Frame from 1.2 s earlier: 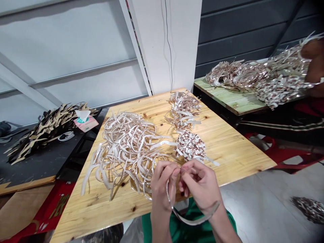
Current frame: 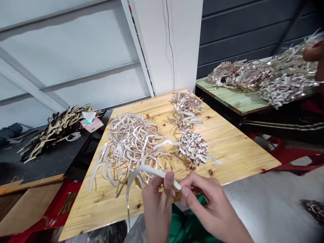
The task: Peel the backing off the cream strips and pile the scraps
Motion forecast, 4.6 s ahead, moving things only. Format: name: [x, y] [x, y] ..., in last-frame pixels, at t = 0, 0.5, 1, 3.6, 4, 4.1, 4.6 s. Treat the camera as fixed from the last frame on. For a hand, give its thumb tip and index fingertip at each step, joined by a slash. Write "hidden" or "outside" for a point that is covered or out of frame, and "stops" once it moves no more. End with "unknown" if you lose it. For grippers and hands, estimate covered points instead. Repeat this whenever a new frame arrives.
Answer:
cream strip with shiny metallic side: [142, 169] [179, 178] [182, 187] [136, 207] [144, 186] [153, 187] [160, 187]
left hand: [170, 172]/[171, 196] [181, 190]/[186, 195] [170, 179]/[184, 192] [107, 204]/[124, 209] [124, 193]/[142, 192] [132, 190]/[150, 192] [147, 180]/[160, 198]
right hand: [181, 188]/[180, 200] [182, 195]/[184, 208] [193, 186]/[193, 197] unknown

